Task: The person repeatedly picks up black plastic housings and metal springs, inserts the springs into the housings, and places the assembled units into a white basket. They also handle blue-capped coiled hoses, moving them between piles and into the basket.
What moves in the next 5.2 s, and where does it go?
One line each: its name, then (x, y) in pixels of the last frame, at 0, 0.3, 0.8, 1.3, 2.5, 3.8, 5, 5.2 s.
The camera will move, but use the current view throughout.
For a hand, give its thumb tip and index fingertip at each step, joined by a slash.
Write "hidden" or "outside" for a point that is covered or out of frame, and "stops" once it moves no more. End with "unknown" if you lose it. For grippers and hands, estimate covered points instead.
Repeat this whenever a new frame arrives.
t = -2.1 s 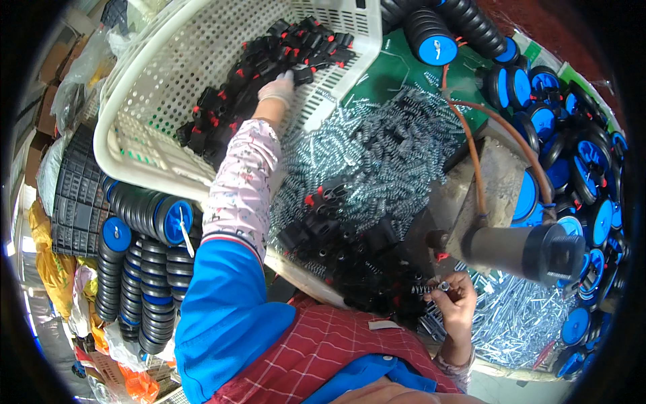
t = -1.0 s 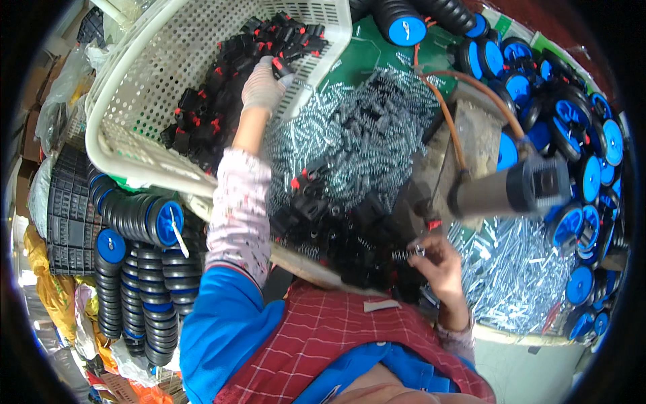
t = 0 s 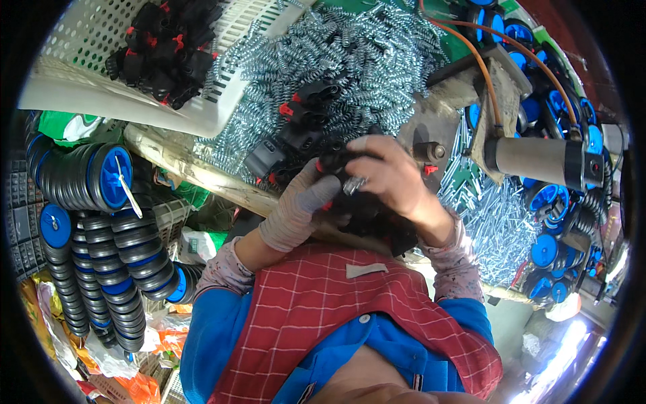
black plastic housing with red tab: (333, 174) (324, 164) (349, 195) (349, 193) (389, 208) hidden hidden hidden
small metal spring: (353, 185) (349, 129) (370, 187) hidden hidden hidden hidden hidden
small metal spring: hidden hidden hidden hidden (397, 198) (414, 189) (409, 198) (410, 194)
left hand: (338, 184)/(343, 161) (329, 190)/(312, 147) (348, 208)/(346, 181) (352, 205)/(346, 179) (398, 208)/(394, 193) outside outside outside
right hand: (360, 179)/(354, 159) (364, 132)/(358, 117) (384, 194)/(384, 176) (368, 194)/(366, 176) (393, 212)/(391, 192) (410, 200)/(412, 183) (405, 207)/(407, 192) (407, 203)/(409, 187)

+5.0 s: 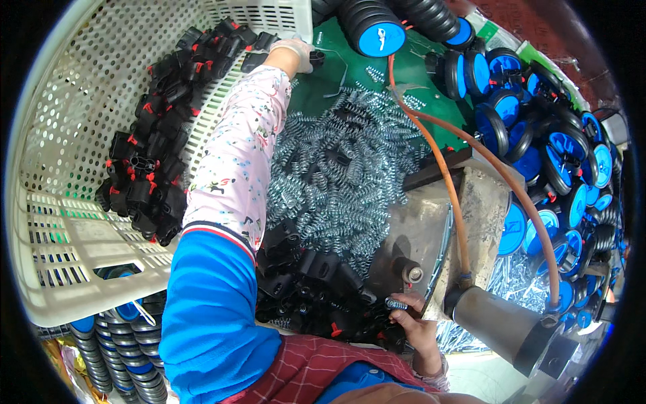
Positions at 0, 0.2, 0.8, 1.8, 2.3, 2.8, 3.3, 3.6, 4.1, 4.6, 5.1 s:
black plastic housing with red tab: (314, 59) (309, 64) (318, 312) (324, 350) (332, 346) (335, 347) (333, 364) (335, 317) (318, 320) (327, 313) hidden
small metal spring: (396, 304) (395, 303) (379, 314) (355, 355) (363, 358) (372, 355) (379, 334) (383, 322) (374, 306) hidden hidden
left hand: (305, 68)/(306, 54) (300, 72)/(308, 56) (321, 320)/(323, 317) (334, 366)/(334, 364) (342, 363)/(344, 362) (345, 367)/(348, 362) (339, 381)/(340, 377) (336, 320)/(335, 308) (321, 326)/(309, 311) (329, 318)/(319, 299) (336, 311)/(328, 278)
right hand: (392, 313)/(393, 299) (392, 311)/(393, 296) (383, 324)/(385, 310) (347, 357)/(350, 348) (347, 359)/(352, 353) (346, 358)/(362, 350) (372, 373)/(358, 364) (377, 330)/(372, 313) (372, 311)/(374, 291) (343, 329)/(340, 319) (384, 330)/(388, 319)

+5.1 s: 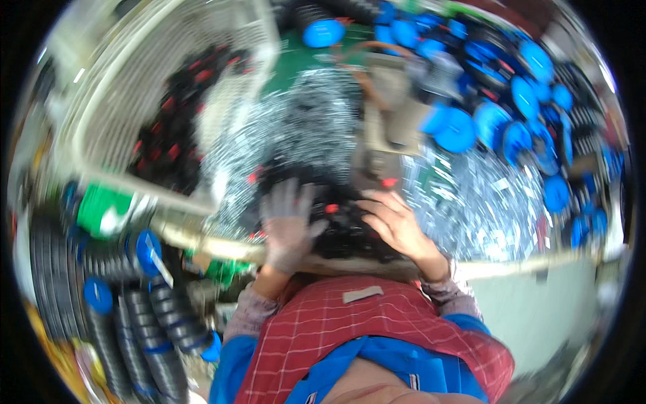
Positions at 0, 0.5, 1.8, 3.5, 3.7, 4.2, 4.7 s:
red-handled scissors: (540, 228) (537, 221) (478, 150) (477, 177) (506, 161) outside hidden
strapped stack of black and blue wheels: (101, 255) (101, 255) (108, 266) hidden (173, 31) (225, 27) (220, 48)
left hand: (323, 223)/(305, 188) (294, 235)/(289, 211) (89, 270)/(85, 265) unknown
right hand: (365, 221)/(361, 204) (537, 222)/(541, 223) (478, 131)/(486, 121) (479, 168)/(485, 150) (495, 141)/(505, 122) outside (251, 11)/(253, 11)

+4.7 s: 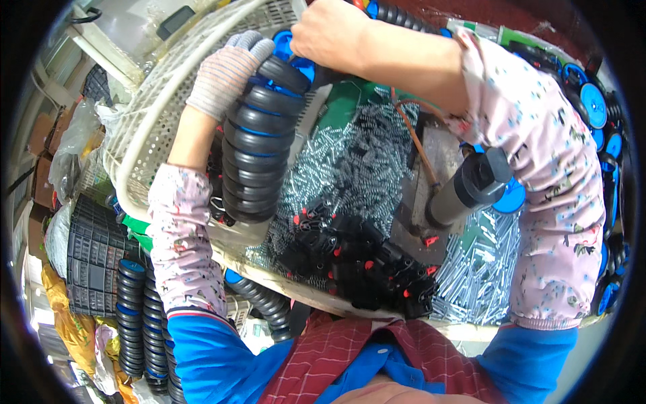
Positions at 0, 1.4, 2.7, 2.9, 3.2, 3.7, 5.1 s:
red-handled scissors: hidden (545, 312) (523, 240) (520, 239) (534, 265) (522, 259) (511, 258)
strapped stack of black and blue wheels: (278, 81) (268, 160) (295, 162) stops
strapped stack of black and blue wheels: (268, 305) (268, 305) (268, 305) (268, 305) (277, 317) (277, 321) (282, 322)
left hand: (247, 64)/(266, 42) (238, 145)/(235, 142) (305, 395)/(302, 396) (286, 346)/(285, 343) (296, 336)/(292, 325) (293, 343)/(287, 333) (298, 351)/(298, 348)
right hand: (309, 46)/(311, 45) (547, 294)/(559, 290) (518, 228)/(527, 215) (515, 229)/(524, 216) (529, 251)/(541, 235) (513, 247)/(524, 230) (499, 249)/(511, 229)

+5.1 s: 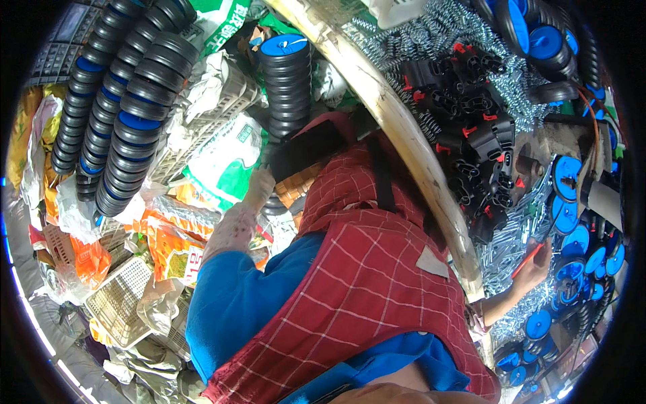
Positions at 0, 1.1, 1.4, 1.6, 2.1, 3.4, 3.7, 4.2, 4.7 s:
red-handled scissors: (531, 257) (539, 255) (555, 260) (617, 233) hidden (500, 319) (501, 320) (504, 322) (507, 324)
white plastic strap: hidden hidden hidden hidden hidden outside outside outside (504, 17)
right hand: (533, 241)/(546, 238) (536, 244)/(548, 246) (555, 247)/(567, 251) (610, 216)/(624, 219) unknown

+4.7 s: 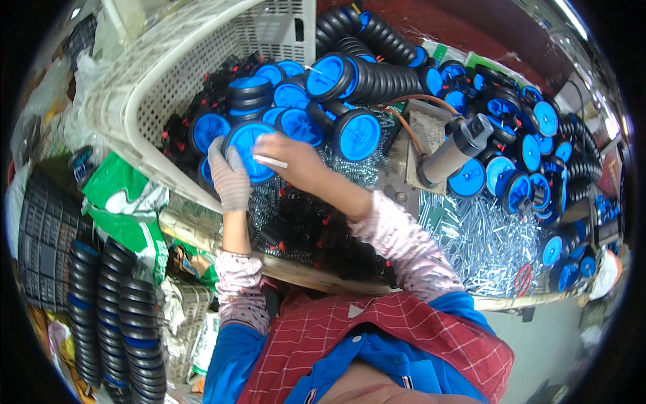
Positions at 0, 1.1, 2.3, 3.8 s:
strapped stack of black and blue wheels: (348, 80) (362, 79) (284, 79) (339, 92)
white plastic strap: (270, 161) (452, 78) (358, 104) (545, 366)
left hand: (230, 146)/(219, 138) (302, 88)/(310, 70) (206, 64)/(186, 62) (229, 126)/(195, 113)
right hand: (263, 166)/(256, 150) (466, 66)/(460, 66) (352, 87)/(352, 84) (542, 351)/(540, 347)

